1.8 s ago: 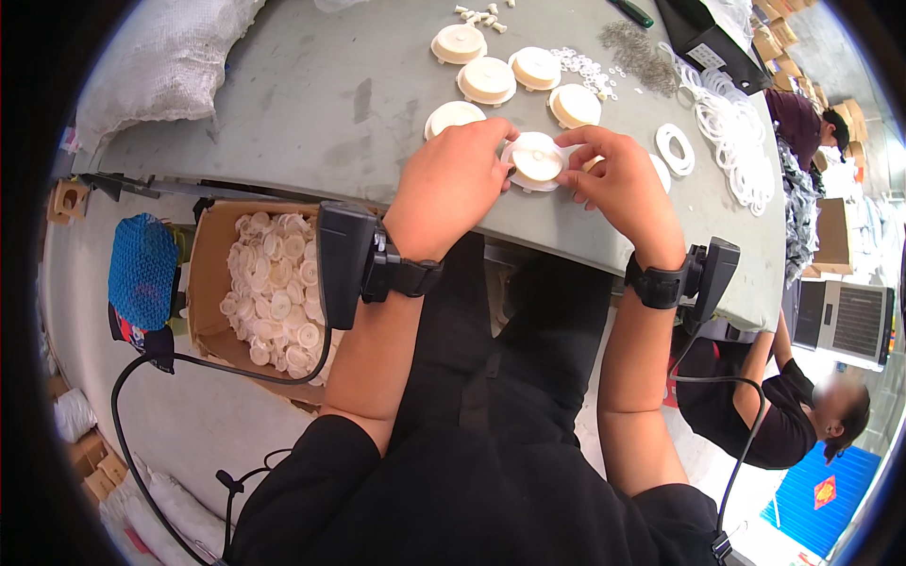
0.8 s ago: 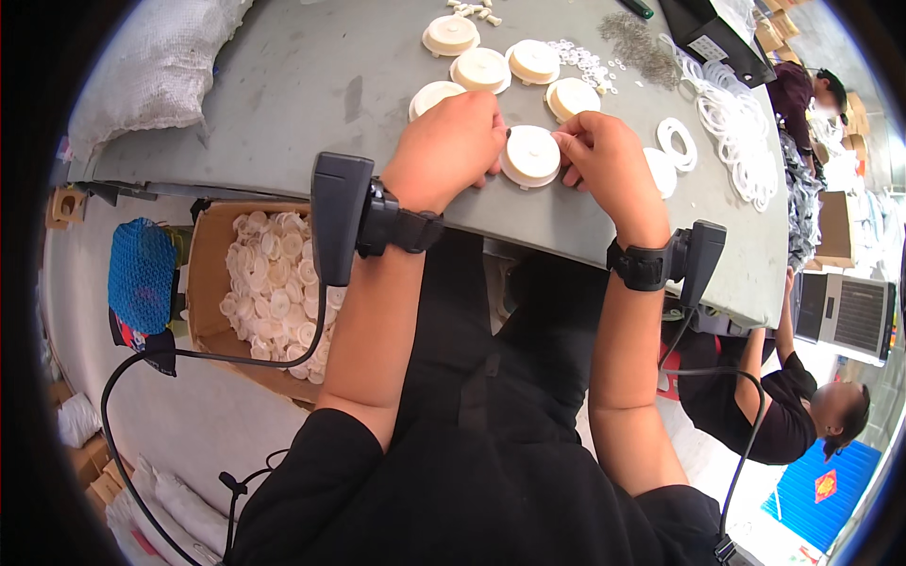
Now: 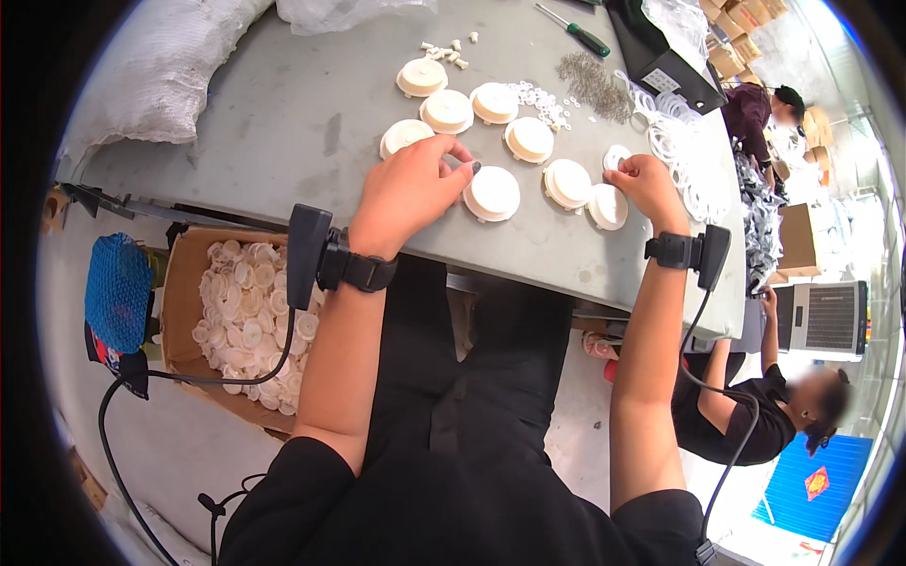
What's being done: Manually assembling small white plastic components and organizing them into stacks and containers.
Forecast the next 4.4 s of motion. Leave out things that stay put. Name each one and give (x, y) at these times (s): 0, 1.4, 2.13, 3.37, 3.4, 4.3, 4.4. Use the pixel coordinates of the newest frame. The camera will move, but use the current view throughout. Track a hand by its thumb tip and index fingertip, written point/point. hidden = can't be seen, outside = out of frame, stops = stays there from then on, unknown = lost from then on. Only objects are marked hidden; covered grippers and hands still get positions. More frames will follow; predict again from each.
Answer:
bunch of translucent white rings: (619, 161) (407, 156) (386, 209) (384, 153) (385, 152) (381, 174) (389, 172)
translucent white ring: hidden (534, 163) (449, 163) (420, 131) (422, 130) hidden hidden
left hand: (463, 172)/(458, 163) (406, 130)/(430, 115) (415, 173)/(434, 144) (372, 134)/(382, 121) (373, 134)/(382, 122) (398, 140)/(412, 146) (398, 130)/(419, 140)
right hand: (611, 173)/(624, 174) (576, 153)/(544, 149) (475, 166)/(470, 150) (446, 121)/(450, 117) (445, 120)/(449, 117) (465, 145)/(450, 154) (480, 140)/(462, 149)

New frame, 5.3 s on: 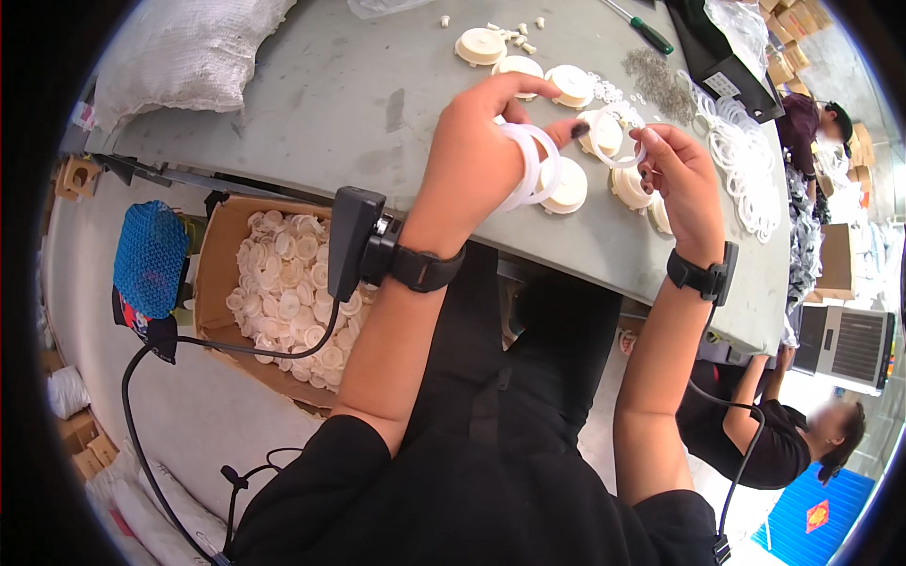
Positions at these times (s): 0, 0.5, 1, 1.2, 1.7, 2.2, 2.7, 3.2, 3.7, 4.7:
round white plastic lid: (600, 133) (600, 133) (600, 133) (600, 133) (600, 133) (600, 133) (600, 133) (601, 151) (598, 154) (592, 150)
bunch of translucent white rings: (529, 166) (577, 140) (574, 140) (573, 140) (560, 140) (558, 142) (563, 145) (556, 144) (556, 152) (552, 104)
translucent white ring: (617, 137) (601, 127) (601, 129) (603, 130) (603, 132) (599, 135) (595, 144) (595, 151) (594, 155) hidden
left hand: (546, 126)/(559, 101) (566, 116)/(577, 107) (565, 122)/(575, 112) (567, 120)/(575, 112) (563, 123)/(574, 118) (560, 125)/(571, 119) (556, 123)/(563, 116) (565, 131)/(577, 116) (579, 146)/(584, 129) (577, 72)/(572, 74)
right hand: (649, 131)/(635, 135) (618, 129)/(621, 130) (625, 133)/(622, 130) (627, 134)/(623, 130) (625, 143)/(622, 124) (620, 153)/(608, 130) (619, 137)/(611, 132) (621, 160)/(611, 136) (611, 173)/(594, 125) (619, 89)/(614, 93)

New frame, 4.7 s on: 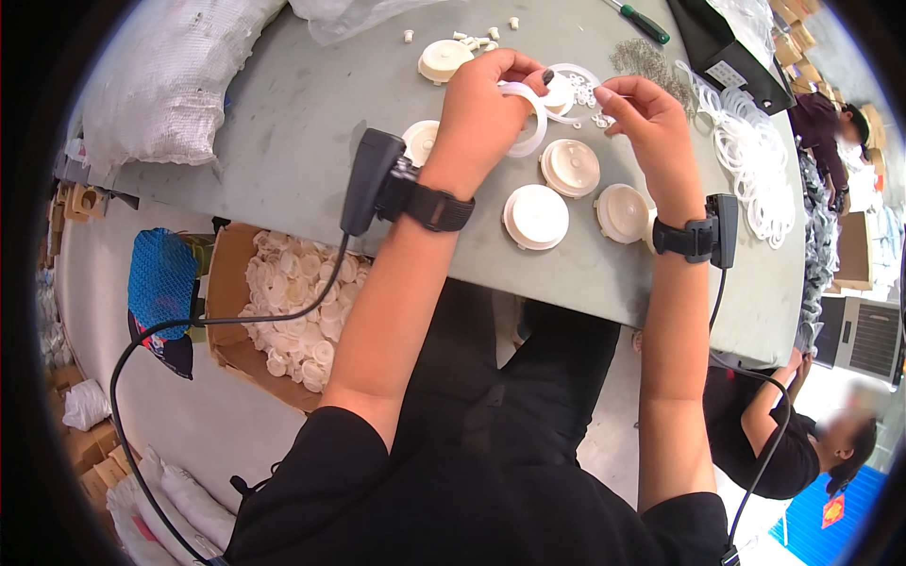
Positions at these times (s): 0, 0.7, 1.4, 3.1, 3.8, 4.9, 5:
bunch of translucent white rings: (525, 119) (531, 114) (521, 104) (555, 73) (496, 35) hidden hidden
translucent white ring: (572, 92) (554, 91) (553, 93) hidden hidden hidden hidden
translucent white ring: hidden hidden hidden (579, 66) (554, 69) (513, 74) (515, 77)
left hand: (549, 80)/(547, 82) (520, 99)/(529, 80) (510, 85)/(517, 76) (560, 59)/(561, 59) (503, 43)/(509, 23) (470, 71)/(463, 74) (471, 69)/(462, 73)
right hand: (601, 94)/(598, 98) (581, 101)/(584, 97) (577, 96)/(584, 87) (601, 68)/(597, 72) (592, 69)/(580, 73) (525, 80)/(529, 68) (526, 80)/(531, 67)

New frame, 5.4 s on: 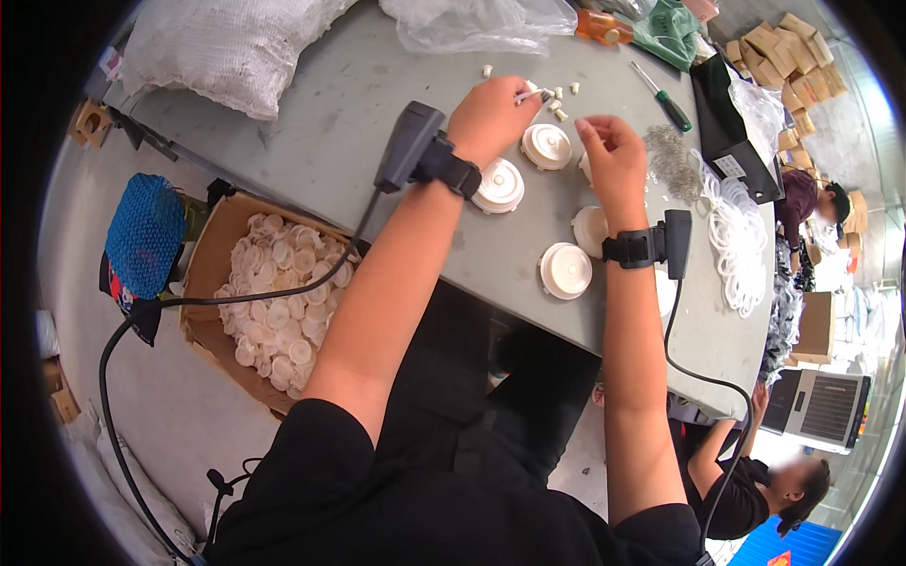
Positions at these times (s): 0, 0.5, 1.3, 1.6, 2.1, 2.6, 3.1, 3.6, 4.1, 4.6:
round white plastic lid: (521, 97) (520, 94) (572, 114) (552, 107) (557, 108) (580, 135) (582, 137) (582, 146) (574, 131) (573, 138)
translucent white ring: (531, 95) (569, 115) (580, 123) (602, 116) (576, 124) (580, 135) (581, 134) (582, 131) (575, 118) (572, 127)
left hand: (542, 104)/(528, 109) (526, 95)/(512, 70) (570, 144)/(578, 89) (559, 135)/(557, 88) (564, 124)/(563, 89) (573, 138)/(584, 113) (565, 129)/(589, 118) (564, 140)/(592, 129) (550, 118)/(583, 109) (555, 127)/(584, 106)
right hand: (577, 131)/(585, 127) (594, 116)/(590, 117) (607, 114)/(597, 113) (629, 118)/(618, 109) (605, 117)/(602, 111) (599, 120)/(599, 114) (608, 120)/(597, 117) (609, 122)/(599, 122) (605, 125)/(601, 117) (602, 122)/(596, 123)

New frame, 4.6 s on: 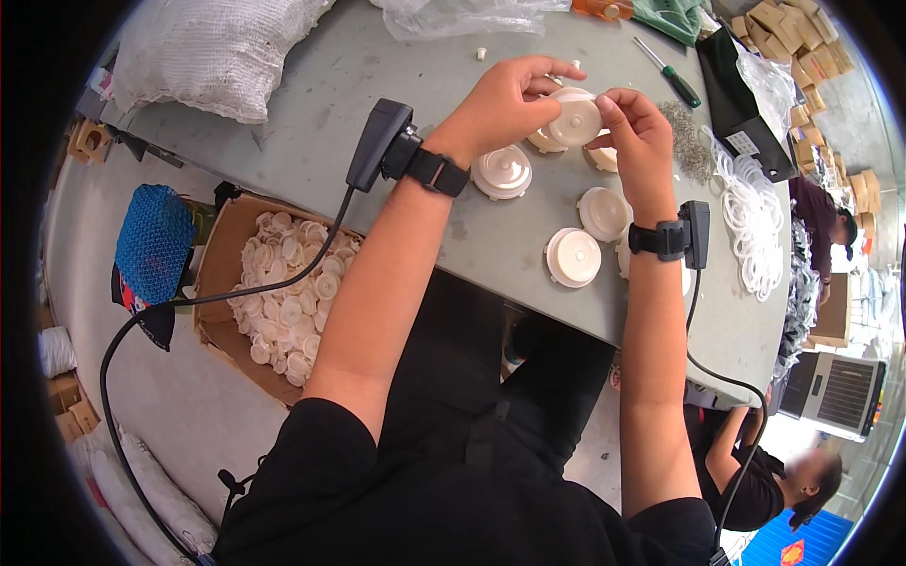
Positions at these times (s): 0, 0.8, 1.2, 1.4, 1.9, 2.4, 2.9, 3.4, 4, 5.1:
round white plastic lid: (573, 258) (573, 258) (573, 258) (573, 258) (573, 258) (582, 275) (554, 236) hidden hidden hidden
round white plastic lid: (501, 170) (501, 170) (501, 170) (501, 170) (518, 192) hidden hidden hidden hidden hidden
round white plastic lid: (572, 117) (571, 121) (538, 95) (506, 135) (528, 177) (591, 250) (597, 201) (438, 237) (271, 291) hidden
round white plastic lid: (603, 214) (603, 214) (603, 214) (603, 214) (603, 214) (603, 214) (603, 214) (603, 214) (603, 214) (604, 158)
round white plastic lid: (624, 256) (624, 256) (624, 256) (624, 256) (644, 261) (653, 271) (648, 257) (635, 277) (309, 348) hidden
round white plastic lid: (681, 281) (681, 281) (681, 281) (681, 281) (681, 281) hidden hidden hidden (318, 367) hidden
left hand: (553, 106)/(583, 83) (564, 91)/(577, 82) (518, 57)/(541, 50) (489, 92)/(509, 90) (541, 209)/(546, 157) (589, 283)/(614, 237) (575, 239)/(612, 189) (612, 228)/(618, 196) (298, 311)/(271, 260) (579, 148)/(586, 122)
right hand: (603, 99)/(597, 100) (598, 102)/(600, 92) (660, 131)/(658, 115) (616, 221)/(627, 180) (604, 242)/(632, 202) (615, 257)/(651, 218) (597, 245)/(628, 207) (611, 259)/(636, 235) (311, 365)/(311, 309) (591, 163)/(599, 137)

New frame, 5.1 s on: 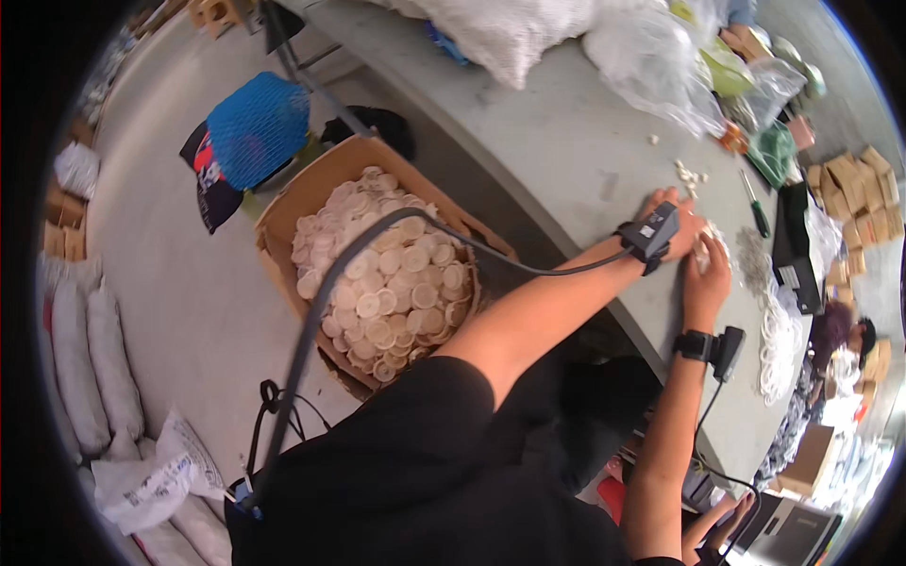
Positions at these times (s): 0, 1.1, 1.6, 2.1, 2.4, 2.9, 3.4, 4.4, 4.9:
pile of white plastic lids: (382, 276) (382, 276) (376, 260) (383, 264) (376, 253) (376, 265) (378, 248) (389, 248) (389, 248)
left hand: (687, 239)/(697, 222) (308, 232)/(310, 229) (401, 315)/(393, 278) (355, 224)/(347, 205) (417, 291)/(419, 265) (374, 200)/(366, 191) (378, 327)/(378, 297) (393, 370)/(384, 358) (614, 265)/(630, 228)
right hand: (691, 252)/(703, 236) (404, 215)/(395, 220) (493, 284)/(483, 280) (480, 285)/(472, 284) (474, 287)/(468, 286) (481, 292)/(474, 290) (468, 289)/(461, 288) (483, 294)/(476, 288) (697, 398)/(717, 379)

